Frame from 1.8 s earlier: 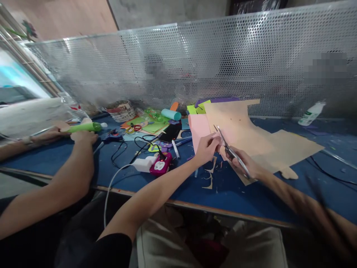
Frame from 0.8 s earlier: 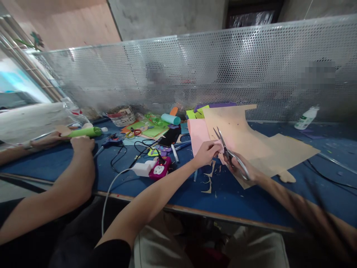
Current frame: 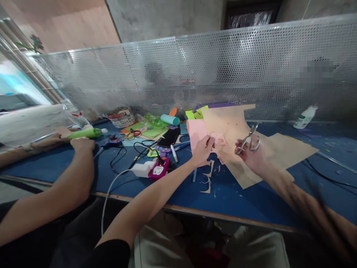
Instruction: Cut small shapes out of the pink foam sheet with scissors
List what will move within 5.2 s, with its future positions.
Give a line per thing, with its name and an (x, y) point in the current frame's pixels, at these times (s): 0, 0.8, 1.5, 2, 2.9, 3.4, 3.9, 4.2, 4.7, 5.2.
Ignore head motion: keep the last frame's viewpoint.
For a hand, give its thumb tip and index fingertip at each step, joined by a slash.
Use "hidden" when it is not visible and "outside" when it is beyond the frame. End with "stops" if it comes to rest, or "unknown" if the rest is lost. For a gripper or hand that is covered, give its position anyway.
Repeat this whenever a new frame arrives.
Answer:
silver metal scissors: (249, 139) (246, 138) (245, 139) (239, 141) (227, 154) stops
small pink foam piece: (215, 141) (228, 149) (226, 150) (214, 138) stops
left hand: (215, 137)/(214, 145) (226, 151)/(226, 149) (229, 151)/(229, 156) (218, 136)/(215, 142) (213, 139)/(213, 143) (217, 142)/(216, 145) (217, 139)/(215, 146) stops
right hand: (254, 135)/(241, 142) (233, 148)/(236, 143) (231, 148)/(235, 143) (237, 151)/(229, 148) (228, 163)/(224, 159) (232, 163)/(225, 161) (235, 164)/(225, 161) (234, 164)/(228, 163) (235, 165)/(229, 164) (232, 165)/(232, 165)

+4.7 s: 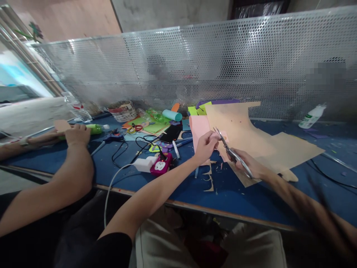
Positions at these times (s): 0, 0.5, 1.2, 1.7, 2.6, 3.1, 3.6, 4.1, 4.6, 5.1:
silver metal scissors: (230, 152) (230, 152) (229, 151) (230, 152) (229, 153) (228, 152) (234, 146) (251, 136) (229, 150) (230, 151)
small pink foam piece: (216, 136) (216, 136) (216, 137) (217, 137) (219, 140) (220, 141) (221, 139) (222, 141) (213, 134) (215, 135)
left hand: (220, 135)/(217, 142) (221, 135)/(217, 143) (222, 135)/(217, 143) (222, 134)/(219, 143) (223, 139)/(220, 146) (224, 138)/(220, 146) (224, 138)/(219, 144) (225, 139)/(223, 149) (219, 132)/(218, 143) (221, 135)/(221, 144)
right hand: (239, 163)/(232, 162) (235, 163)/(234, 163) (232, 161)/(235, 162) (236, 163)/(235, 163) (236, 165)/(231, 164) (233, 165)/(229, 164) (229, 155)/(231, 156) (236, 145)/(237, 142) (227, 158)/(228, 157) (230, 158)/(227, 160)

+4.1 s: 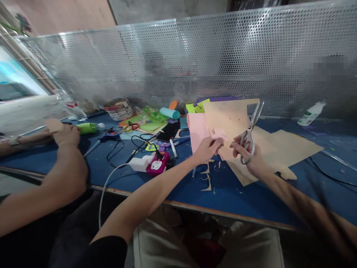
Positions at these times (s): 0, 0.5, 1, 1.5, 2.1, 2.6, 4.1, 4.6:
silver metal scissors: (249, 134) (227, 149) (228, 149) (253, 134) (249, 135) (227, 149) (227, 150) (228, 152)
small pink foam piece: (220, 139) (211, 132) (213, 134) (220, 142) (214, 135) (211, 133) (213, 135) (213, 135)
left hand: (224, 137)/(221, 147) (217, 131)/(215, 141) (219, 133)/(219, 143) (225, 140)/(223, 150) (220, 134)/(218, 144) (217, 131)/(216, 140) (220, 133)/(216, 146) (217, 137)/(216, 146)
right hand: (234, 144)/(236, 141) (225, 157)/(226, 156) (228, 157)/(225, 158) (238, 141)/(239, 141) (238, 140)/(239, 143) (223, 157)/(224, 157) (226, 159)/(230, 161) (229, 159)/(227, 161)

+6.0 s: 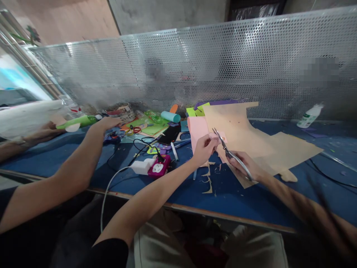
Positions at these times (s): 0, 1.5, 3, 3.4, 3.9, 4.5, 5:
silver metal scissors: (229, 153) (229, 151) (244, 139) (245, 142) (245, 141) (230, 151) (231, 150)
small pink foam piece: (215, 138) (217, 140) (226, 147) (227, 148) (229, 151) (210, 134) (215, 136)
left hand: (221, 137)/(217, 146) (224, 142)/(220, 148) (227, 145)/(226, 144) (227, 146)/(226, 150) (231, 155)/(224, 160) (214, 132)/(213, 140) (219, 136)/(216, 142)
right hand: (230, 161)/(231, 165) (226, 160)/(231, 163) (230, 151)/(237, 148) (234, 146)/(238, 147) (233, 148)/(237, 148) (225, 160)/(227, 157) (226, 159)/(228, 158)

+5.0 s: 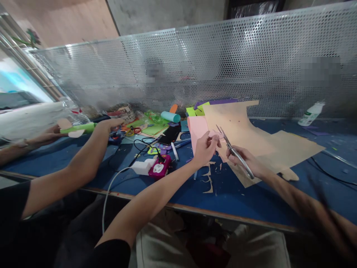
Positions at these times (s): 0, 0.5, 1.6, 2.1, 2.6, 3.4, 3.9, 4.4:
right hand: (227, 158)/(228, 158) (228, 159)/(231, 159) (228, 159)/(233, 164) (230, 159)/(229, 162) (230, 158)/(230, 162) stops

